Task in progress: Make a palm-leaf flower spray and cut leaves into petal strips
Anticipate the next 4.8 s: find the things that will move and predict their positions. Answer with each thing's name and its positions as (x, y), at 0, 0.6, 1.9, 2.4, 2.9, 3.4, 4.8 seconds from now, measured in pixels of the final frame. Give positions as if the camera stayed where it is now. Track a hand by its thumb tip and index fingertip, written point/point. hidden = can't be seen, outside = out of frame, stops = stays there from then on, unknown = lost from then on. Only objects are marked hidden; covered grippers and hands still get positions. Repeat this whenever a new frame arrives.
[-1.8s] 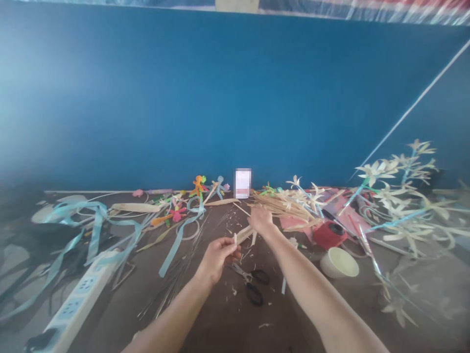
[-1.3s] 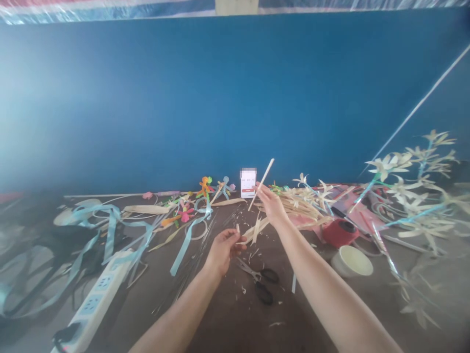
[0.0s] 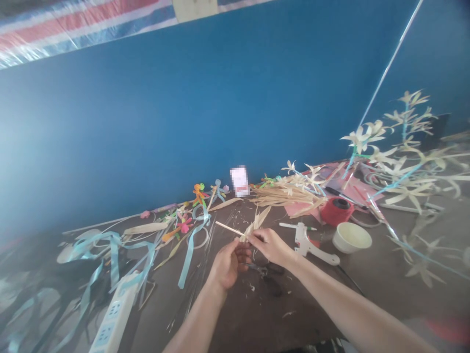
thin wooden stick: (231, 229) (233, 230) (255, 211) (227, 239) (239, 245) (233, 244) (246, 222)
small pale leaf sliver: (242, 239) (244, 239) (238, 252) (241, 248) (249, 260) (244, 251) (242, 253)
left hand: (240, 241)/(248, 246) (245, 245)/(246, 247) (236, 256)/(237, 259) (242, 253)/(244, 254) (244, 266)/(247, 268) (243, 258)/(247, 259) (246, 262)/(245, 251)
right hand: (250, 237)/(254, 248) (251, 240)/(253, 252) (261, 226)/(265, 241) (246, 250)/(256, 265) (258, 249)/(266, 269) (248, 257)/(255, 269) (249, 242)/(257, 246)

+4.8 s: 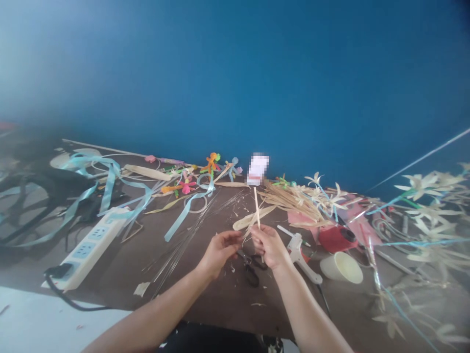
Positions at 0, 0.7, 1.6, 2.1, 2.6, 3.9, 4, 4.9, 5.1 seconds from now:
thin wooden stick: (257, 209) (268, 214) (251, 214) (270, 217) stops
black-handled scissors: (249, 263) (249, 263) (249, 263) (249, 263) (248, 260) (249, 268) (250, 268) (256, 268) (256, 273)
short palm-leaf strip: (255, 216) (255, 216) (246, 225) (241, 228) (227, 226) (215, 260) (215, 261) (215, 222) (220, 232)
small pale leaf sliver: (245, 236) (232, 201) (226, 202) stops
left hand: (241, 245)/(242, 235) (231, 207)/(231, 202) (246, 225)/(246, 227) (242, 229)/(240, 232) (228, 226)/(227, 226) (219, 263)/(229, 254) (219, 264)/(229, 255) (220, 223)/(219, 222) (226, 234)/(226, 233)
right hand: (252, 228)/(256, 235) (261, 229)/(263, 230) (248, 234)/(251, 238) (262, 226)/(262, 222) (258, 252)/(258, 248) (248, 277)/(254, 276) (248, 278)/(254, 277) (266, 272)/(254, 284) (270, 282)/(253, 289)

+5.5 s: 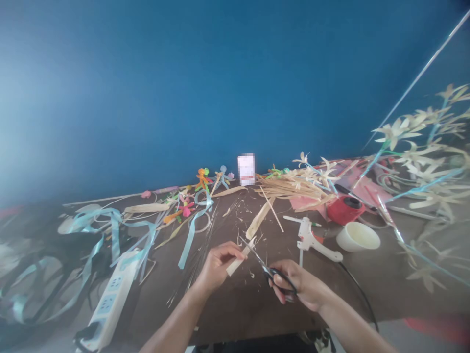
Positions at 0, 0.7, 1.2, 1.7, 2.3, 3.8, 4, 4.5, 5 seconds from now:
black-handled scissors: (269, 272) (267, 268) (269, 270) (268, 255) (274, 275) (278, 270) (277, 269) (276, 264) (276, 264)
short palm-leaf strip: (239, 258) (242, 258) (242, 261) (235, 244) (244, 236) (248, 235) (247, 234) (246, 230) (245, 230)
left hand: (241, 261)/(243, 261) (245, 254)/(244, 258) (245, 259)/(244, 262) (234, 240)/(233, 241) (241, 231)/(240, 232) (246, 230)/(245, 231) (245, 228)/(244, 230) (244, 224)/(243, 226) (242, 225)/(242, 227)
right hand: (274, 277)/(272, 285) (268, 277)/(275, 278) (271, 281)/(278, 280) (268, 262)/(268, 269) (274, 282)/(281, 287) (278, 278)/(289, 283) (277, 278)/(286, 282) (274, 272)/(285, 276) (274, 271)/(286, 275)

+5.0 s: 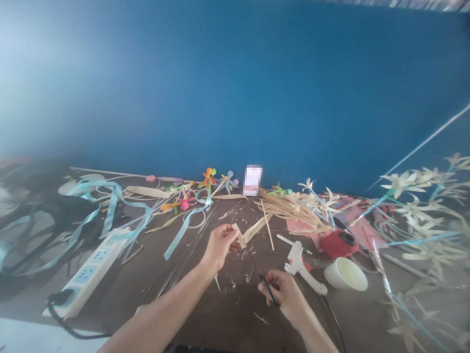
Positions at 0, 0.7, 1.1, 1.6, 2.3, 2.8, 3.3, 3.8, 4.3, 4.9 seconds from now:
short palm-leaf strip: (239, 236) (239, 233) (238, 233) (239, 235) (242, 237) (242, 239) (245, 242) (245, 242) (244, 245) (243, 248)
left hand: (238, 230)/(237, 232) (242, 237)/(241, 239) (241, 238)/(240, 241) (241, 240)/(241, 243) (244, 243)/(243, 246) (244, 240)/(244, 245) (246, 242)/(245, 248) (246, 242)/(246, 248) (245, 244)/(244, 249) (243, 247)/(242, 251)
right hand: (258, 284)/(269, 291) (259, 281)/(270, 288) (259, 281)/(269, 288) (259, 281)/(271, 287) (259, 281)/(271, 287) (260, 282)/(271, 289) (260, 280)/(270, 288) (260, 282)/(271, 289) (263, 285)/(275, 291) (269, 284)/(278, 290)

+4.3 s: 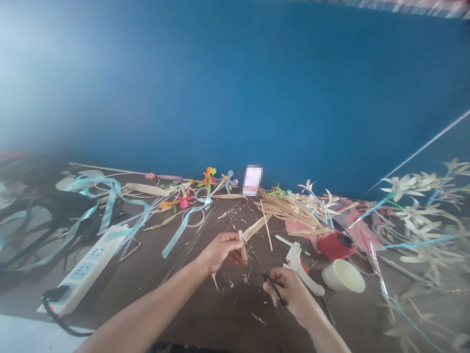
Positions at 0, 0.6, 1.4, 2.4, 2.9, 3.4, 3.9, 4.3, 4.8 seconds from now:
black-handled scissors: (265, 276) (268, 276) (265, 271) (265, 265) (262, 257) (262, 252) (262, 248) (262, 250) (263, 253)
short palm-leaf strip: (243, 245) (242, 248) (245, 250) (242, 238) (239, 223) (242, 218) stops
left hand: (244, 244)/(243, 249) (242, 246)/(241, 250) (247, 247)/(244, 251) (242, 234)/(239, 238) (240, 227)/(240, 225) (243, 220)/(242, 221) (246, 220)/(243, 221) (245, 221)/(242, 221) (245, 224)/(244, 225)
right hand: (261, 285)/(273, 291) (268, 284)/(277, 290) (266, 277)/(273, 285) (264, 271)/(272, 280) (261, 264)/(268, 272) (263, 258)/(264, 265) (263, 254)/(263, 261) (261, 258)/(266, 264) (262, 261)/(267, 268)

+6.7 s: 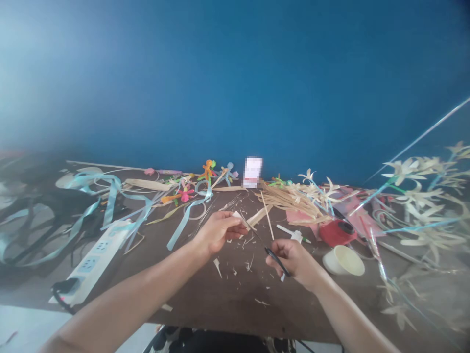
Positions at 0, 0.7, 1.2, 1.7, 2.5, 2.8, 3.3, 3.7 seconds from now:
black-handled scissors: (267, 250) (268, 252) (265, 252) (264, 254) (258, 247) (257, 253) (261, 255) (262, 255)
short palm-leaf strip: (241, 220) (240, 224) (241, 228) (242, 232) stops
left hand: (242, 220)/(242, 223) (241, 225)/(240, 227) (240, 229)/(239, 231) (241, 233)/(239, 235) (240, 233)/(238, 233) (238, 231)/(238, 233) (239, 235)/(241, 238) (241, 233)/(242, 238)
right hand: (266, 260)/(275, 262) (268, 265)/(278, 265) (265, 262)/(276, 263) (265, 266)/(276, 264) (256, 254)/(258, 256) (254, 263)/(262, 265) (262, 265)/(270, 264) (262, 267)/(272, 266)

